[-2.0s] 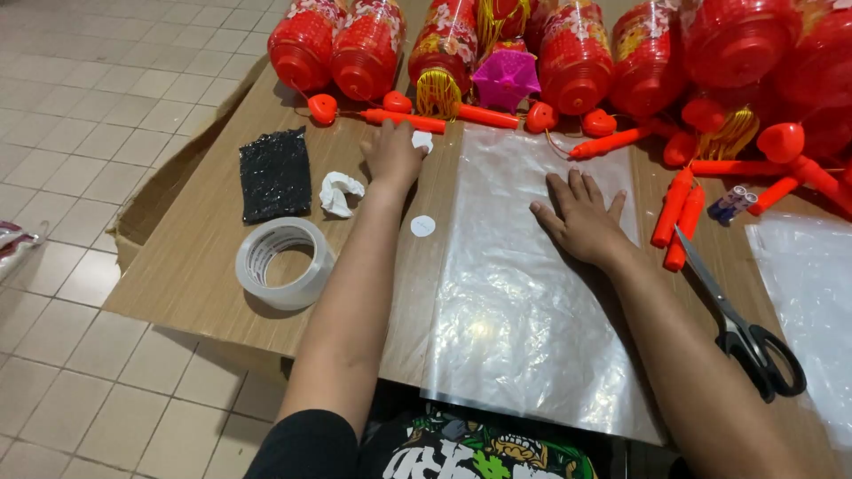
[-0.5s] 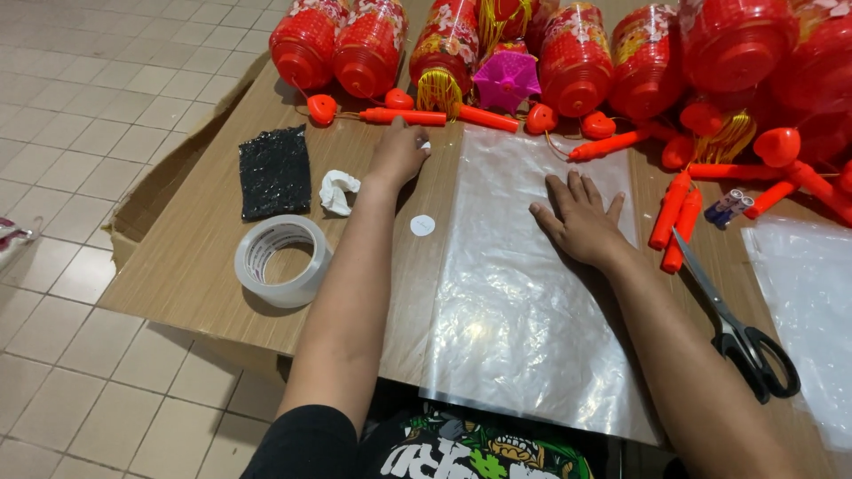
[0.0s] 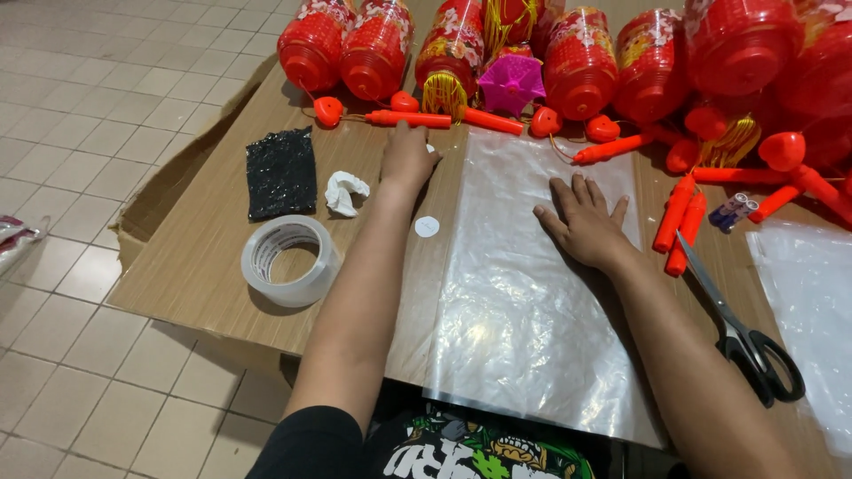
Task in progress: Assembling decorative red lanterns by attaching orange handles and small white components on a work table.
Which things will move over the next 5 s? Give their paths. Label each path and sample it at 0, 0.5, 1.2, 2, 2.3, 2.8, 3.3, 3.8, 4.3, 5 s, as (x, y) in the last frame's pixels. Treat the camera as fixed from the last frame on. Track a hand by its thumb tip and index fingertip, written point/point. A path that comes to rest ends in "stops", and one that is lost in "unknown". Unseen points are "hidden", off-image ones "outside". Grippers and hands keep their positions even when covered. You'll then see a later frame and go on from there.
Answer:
small white disc: (427, 228) (427, 228) (429, 226) (432, 227) (426, 213) (410, 195) (393, 175) stops
left hand: (437, 152)/(423, 138) (451, 112)/(430, 93) (424, 222)/(424, 213) (434, 235)/(436, 224) (432, 223)/(432, 200) (395, 174)/(399, 177) (513, 218)/(513, 195) (504, 186)/(486, 161) (534, 210)/(541, 154) (514, 176)/(496, 124)
right hand: (536, 207)/(554, 180) (539, 208)/(553, 180) (536, 207)/(554, 181) (536, 206)/(553, 181) (536, 207)/(554, 181) (536, 207)/(553, 181) (536, 210)/(553, 182) (536, 208)/(553, 181) (543, 203)/(557, 175) (514, 222)/(500, 189)

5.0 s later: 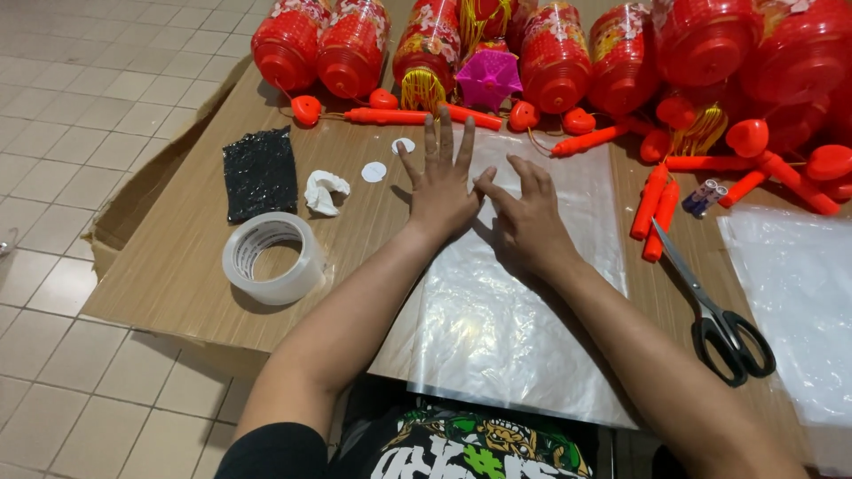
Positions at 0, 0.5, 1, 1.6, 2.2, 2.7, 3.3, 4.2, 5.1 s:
left hand: (494, 170)/(474, 118) (522, 207)/(537, 181) (529, 199)/(538, 174) (520, 204)/(536, 174) (529, 210)/(533, 184) (530, 213)/(534, 187) (506, 207)/(501, 177) (477, 347)/(478, 291) (481, 394)/(500, 333)
right hand: (496, 215)/(481, 182) (505, 219)/(503, 183) (538, 177)/(549, 170) (512, 215)/(512, 155) (517, 204)/(516, 145) (516, 205)/(515, 144) (518, 198)/(526, 173) (555, 343)/(563, 288) (564, 300)/(572, 254)

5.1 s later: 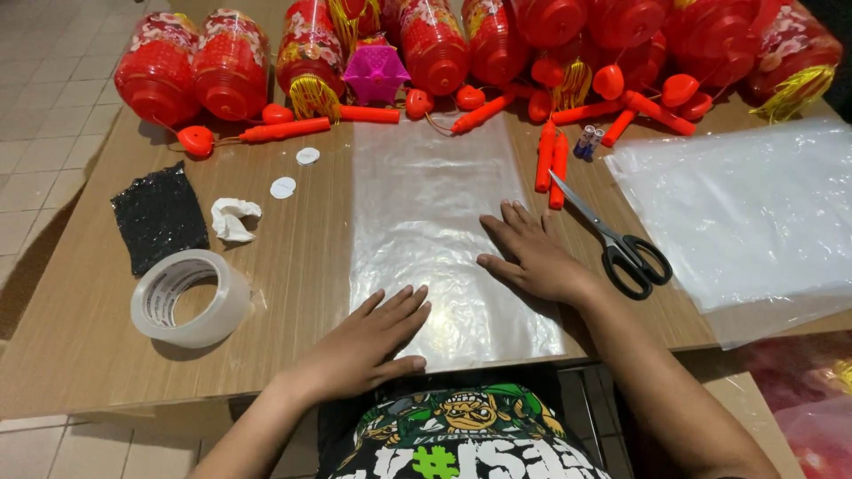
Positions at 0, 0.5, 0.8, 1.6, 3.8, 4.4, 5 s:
roll of clear tape: (189, 298) (189, 298) (189, 298) (210, 289) stops
red lantern with gold print: (550, 16) (550, 16) (550, 16) (550, 16) outside (425, 115) (440, 120)
orange handle tube: (545, 160) (545, 160) (545, 160) (545, 160) (443, 266) (397, 256) (419, 230)
orange handle cap: (550, 129) (550, 129) (550, 129) (550, 129) (458, 222) (417, 206) (439, 202)
left hand: (424, 367)/(431, 307) (395, 340)/(388, 289) (342, 323)/(343, 293) (250, 307)/(238, 312) (452, 256)/(447, 232) (408, 215)/(408, 209) (406, 237)/(401, 204)
right hand: (481, 260)/(481, 217) (465, 312)/(457, 270) (506, 285)/(508, 253) (516, 280)/(510, 260) outside (421, 160)/(468, 96) (398, 185)/(411, 219)

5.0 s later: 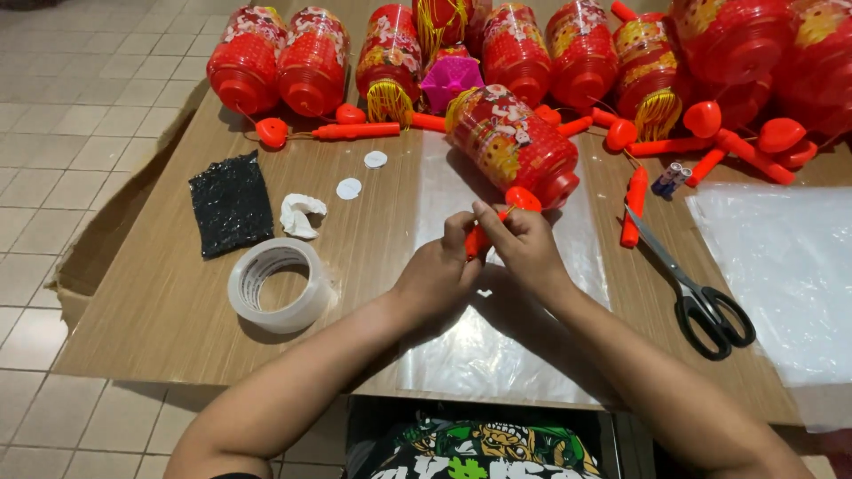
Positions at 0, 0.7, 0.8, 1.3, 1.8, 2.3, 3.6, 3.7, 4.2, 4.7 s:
orange handle tube: (473, 246) (498, 229) (497, 229) (487, 231) (467, 257) (478, 250) (481, 247) (467, 266) (463, 272) (475, 260)
orange handle cap: (495, 220) (528, 206) (528, 208) (522, 210) (510, 222) (514, 221) (512, 222) (508, 225) (518, 219) (497, 257)
left hand: (474, 260)/(473, 226) (512, 239)/(496, 223) (509, 235)/(500, 231) (504, 246)/(487, 213) (492, 228)/(504, 237) (503, 236)/(504, 238) (514, 259)/(496, 252) (507, 248)/(502, 255) (493, 232)/(505, 246) (483, 232)/(492, 228)
right hand: (474, 206)/(482, 242) (522, 178)/(534, 229) (518, 183)/(532, 230) (511, 191)/(525, 236) (508, 194)/(522, 243) (506, 194)/(528, 244) (499, 212)/(518, 247) (497, 209)/(514, 246) (513, 202)/(530, 235) (636, 155)/(658, 139)

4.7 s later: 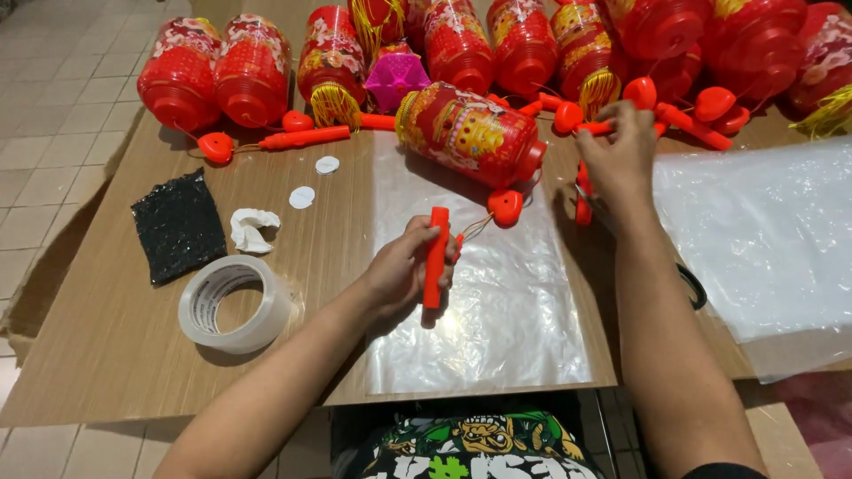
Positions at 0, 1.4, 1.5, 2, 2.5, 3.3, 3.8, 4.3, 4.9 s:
orange handle tube: (435, 258) (446, 244) (445, 244) (449, 248) (449, 248) (437, 237) (435, 236) (434, 236) (426, 229)
blue AA battery: hidden (490, 216) (488, 218) (472, 210) (472, 211) (450, 200) (459, 195) (456, 199) (429, 193)
left hand: (435, 230)/(446, 226) (462, 253)/(453, 231) (462, 256)/(454, 233) (460, 262)/(458, 234) (460, 262)/(458, 233) (453, 240)/(447, 219) (448, 240)/(443, 220) (454, 239)/(446, 218) (442, 230)/(438, 211)
right hand: (578, 139)/(597, 121) (470, 222)/(464, 188) (464, 226)/(456, 191) (447, 209)/(465, 190) (446, 211)/(464, 191) (454, 197)/(447, 178) (466, 190)/(460, 169) (462, 195)/(456, 174) (443, 217)/(432, 199)

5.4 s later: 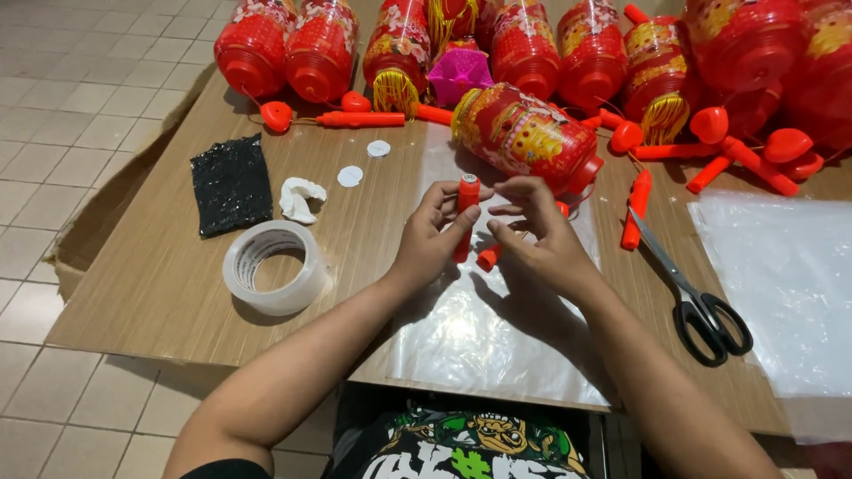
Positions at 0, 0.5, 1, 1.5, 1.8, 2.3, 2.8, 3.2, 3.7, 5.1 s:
orange handle tube: (466, 217) (453, 208) (475, 221) (474, 234) (475, 237) (480, 234) (467, 213) (463, 201) (467, 194) (472, 189)
orange handle cap: (489, 257) (496, 237) (515, 219) (505, 235) (505, 236) (507, 235) (518, 217) (522, 210) (529, 205) (535, 197)
left hand: (481, 209)/(478, 190) (457, 188)/(466, 175) (489, 232)/(497, 205) (483, 245)/(489, 224) (478, 249)/(486, 228) (475, 237)/(483, 232) (474, 223)/(463, 181) (443, 182)/(441, 194) (444, 184)/(444, 178) (443, 183)/(440, 165)
right hand: (492, 228)/(502, 185) (493, 256)/(486, 233) (504, 236)/(501, 204) (500, 252)/(497, 226) (495, 249)/(488, 230) (492, 245)/(483, 231) (504, 231)/(497, 208) (509, 223)/(507, 202) (514, 223)/(517, 196) (517, 215)/(521, 188)

